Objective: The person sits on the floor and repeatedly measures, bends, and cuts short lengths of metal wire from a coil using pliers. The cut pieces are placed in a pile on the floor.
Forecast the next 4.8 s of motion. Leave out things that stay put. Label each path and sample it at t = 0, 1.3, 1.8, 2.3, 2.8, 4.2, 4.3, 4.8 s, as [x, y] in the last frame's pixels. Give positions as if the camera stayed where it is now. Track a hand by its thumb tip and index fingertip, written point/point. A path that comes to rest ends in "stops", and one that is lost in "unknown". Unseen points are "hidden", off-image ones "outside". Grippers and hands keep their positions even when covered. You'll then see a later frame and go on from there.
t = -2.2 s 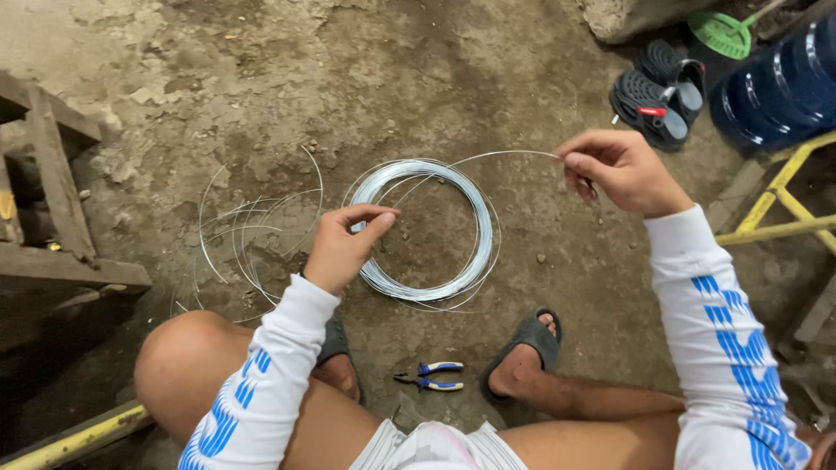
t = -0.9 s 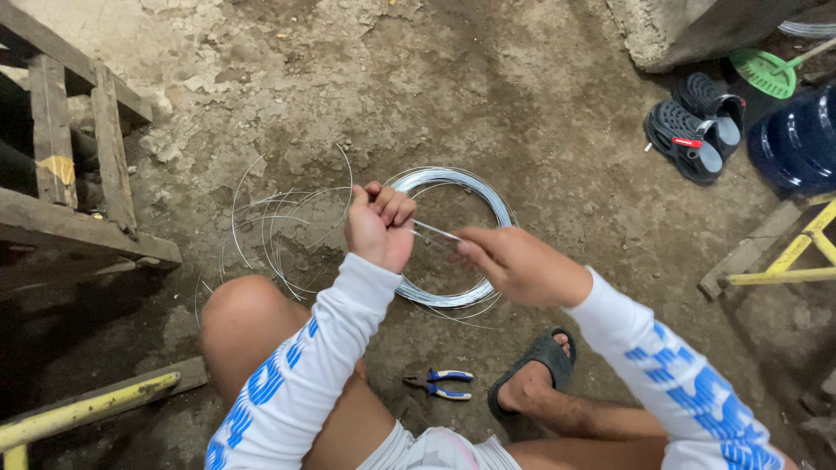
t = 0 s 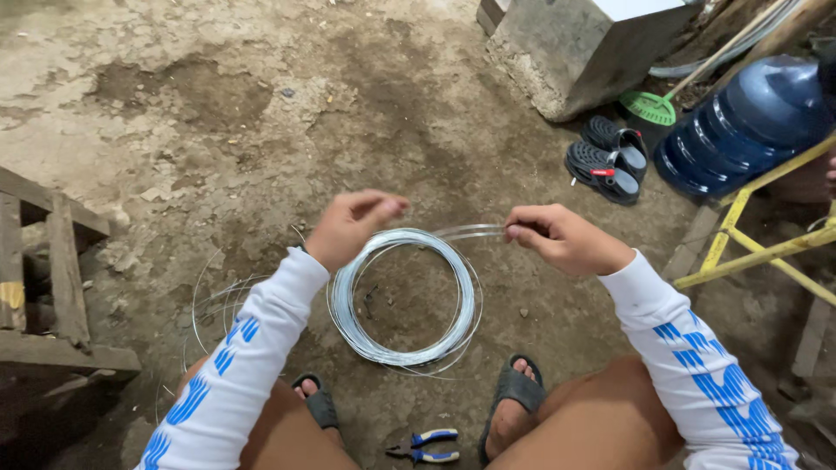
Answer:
short thin wire strands: [457, 231] [441, 284] [448, 268] [448, 267] [445, 266] [444, 278] stops
left hand: [394, 208]/[404, 203] [431, 299]/[442, 296] [422, 302]/[433, 297] [418, 295]/[423, 287] [416, 289]/[416, 285] [422, 298]/[425, 297] stops
right hand: [510, 234]/[508, 240] [473, 264]/[452, 253] [491, 247]/[474, 235] [493, 249]/[474, 236] [490, 252]/[473, 240] [473, 270]/[457, 256] [474, 270]/[457, 257] [482, 264]/[461, 252]

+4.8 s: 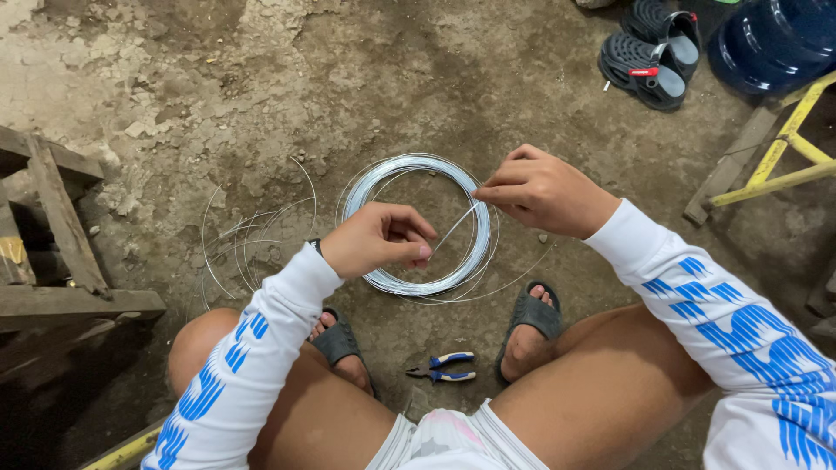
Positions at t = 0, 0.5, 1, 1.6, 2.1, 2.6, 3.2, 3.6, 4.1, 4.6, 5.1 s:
short thin wire strands: [452, 230] [457, 233] [449, 204] [450, 200] [450, 201] [455, 204] [488, 238] [485, 237] [489, 228] [486, 233] [480, 226]
left hand: [425, 250]/[431, 242] [444, 261]/[451, 257] [449, 234]/[453, 231] [447, 234]/[454, 228] [449, 238]/[452, 233] [459, 230]/[461, 226] [489, 253]/[490, 247] [485, 252]/[486, 246] [491, 255]/[494, 251] [486, 242]/[486, 241] [482, 226]/[478, 227]
right hand: [500, 210]/[473, 197] [484, 214]/[465, 200] [478, 242]/[462, 191] [463, 255]/[449, 223] [471, 243]/[460, 211] [471, 259]/[471, 238] [494, 267]/[490, 269] [505, 260]/[491, 266] [500, 272]/[496, 274] [501, 286]/[501, 290] [492, 293]/[495, 296]

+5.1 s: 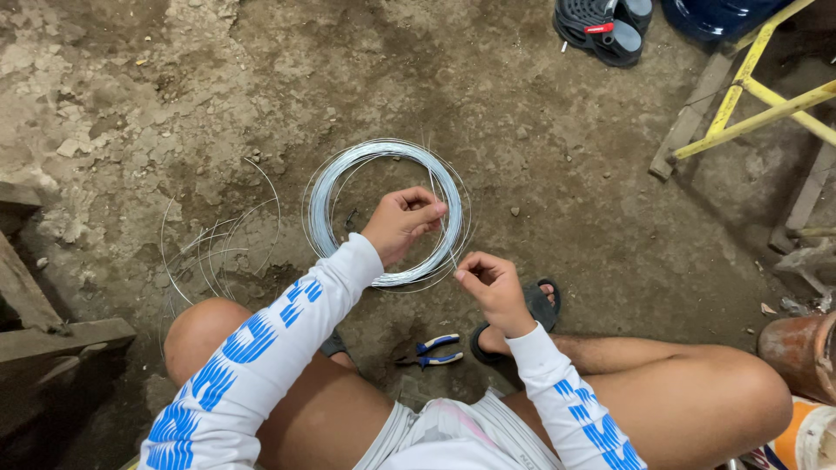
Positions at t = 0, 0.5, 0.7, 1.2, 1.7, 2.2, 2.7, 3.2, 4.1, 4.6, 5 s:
left hand: [439, 206]/[436, 208] [438, 204]/[435, 205] [434, 203]/[431, 204] [434, 199]/[432, 200] [446, 219]/[442, 216] [443, 224]/[441, 222] [443, 217]/[442, 216] [447, 221]/[438, 198] [432, 206]/[432, 201] [425, 191]/[427, 193] [424, 187]/[425, 192]
right hand: [458, 274]/[461, 276] [452, 274]/[454, 276] [454, 273]/[455, 276] [450, 280]/[451, 279] [451, 242]/[447, 240] [443, 250]/[444, 253] [448, 276]/[451, 279] [441, 271]/[442, 274] [434, 276]/[437, 278] [435, 283]/[438, 284] [433, 284]/[435, 283]

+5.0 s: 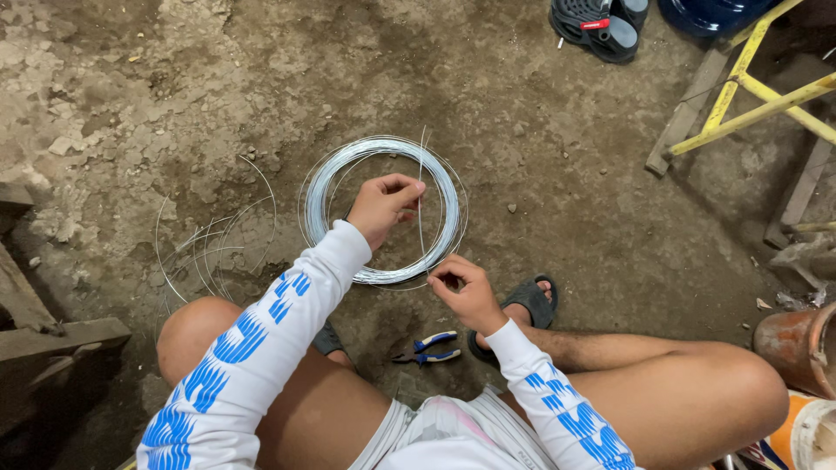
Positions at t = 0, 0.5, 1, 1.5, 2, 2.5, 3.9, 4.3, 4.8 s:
short thin wire strands: [419, 198] [443, 220] [444, 230] [440, 234] [433, 228] [425, 222] [434, 201] stops
left hand: [420, 185]/[421, 190] [446, 225]/[444, 224] [444, 226]/[445, 228] [441, 216]/[442, 218] [436, 207]/[437, 210] [427, 202]/[429, 205] [429, 207]/[434, 207] [427, 208]/[432, 208] [424, 211]/[426, 212]
right hand: [430, 282]/[433, 281] [445, 256]/[447, 255] [442, 259]/[442, 263] [433, 274]/[436, 278] [428, 277]/[432, 280] [418, 278]/[422, 280] [412, 274]/[416, 274] [410, 276]/[413, 276] [438, 339]/[433, 315]

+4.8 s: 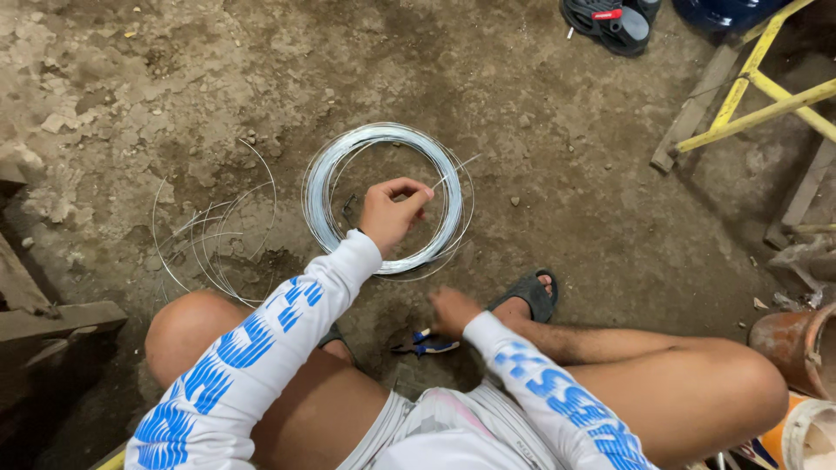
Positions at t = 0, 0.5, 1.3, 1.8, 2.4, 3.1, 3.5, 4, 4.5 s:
short thin wire strands: [438, 184] [438, 200] [434, 195] [440, 197] [448, 203] [448, 205] [449, 207] [455, 207] [458, 207]
blue and white handled pliers: [425, 343] [415, 345] [463, 263] [458, 226] [449, 216] [452, 215] [452, 216] [462, 214] [466, 215]
left hand: [427, 195]/[429, 197] [425, 210]/[424, 213] [424, 204]/[424, 207] [428, 206]/[428, 210] [433, 217]/[430, 221] [435, 219]/[432, 223] [436, 219]/[434, 222] [438, 221]/[436, 222] [425, 214]/[425, 218]
right hand: [435, 326]/[431, 302] [416, 339]/[416, 334] [482, 283]/[464, 283] [470, 256]/[457, 241] [462, 251]/[446, 236] [458, 249]/[448, 239] [457, 250]/[455, 244] [462, 245]/[460, 237] [466, 246]/[464, 241]

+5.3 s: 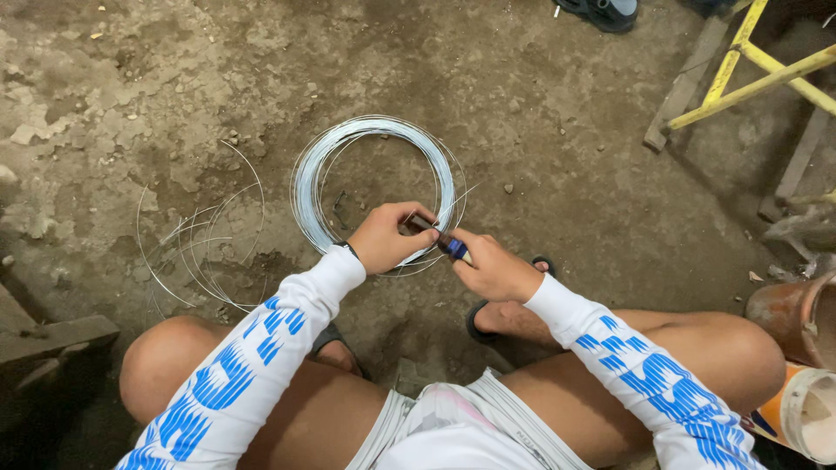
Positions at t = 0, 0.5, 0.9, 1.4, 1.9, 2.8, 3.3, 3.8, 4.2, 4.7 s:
short thin wire strands: [447, 211] [445, 213] [438, 208] [433, 210] [431, 208] [421, 206] [417, 206] [415, 210] [411, 201] [412, 203]
blue and white handled pliers: [447, 242] [443, 248] [441, 245] [438, 246] [439, 246] [438, 249] [440, 251] [437, 262] [439, 278] [425, 280]
left hand: [437, 234]/[435, 226] [431, 228]/[429, 230] [427, 223]/[427, 225] [423, 226]/[424, 228] [421, 226]/[422, 230] [415, 227]/[416, 232] [416, 225]/[415, 232] [417, 227]/[408, 236] [407, 216]/[404, 222] [408, 216]/[403, 223]
right hand: [458, 262]/[447, 246] [436, 264]/[448, 251] [435, 260]/[444, 249] [440, 262]/[451, 247] [446, 262]/[453, 249] [452, 264]/[457, 257] [456, 271]/[457, 257] [449, 281]/[455, 271] [453, 296]/[447, 273] [434, 295]/[405, 260]

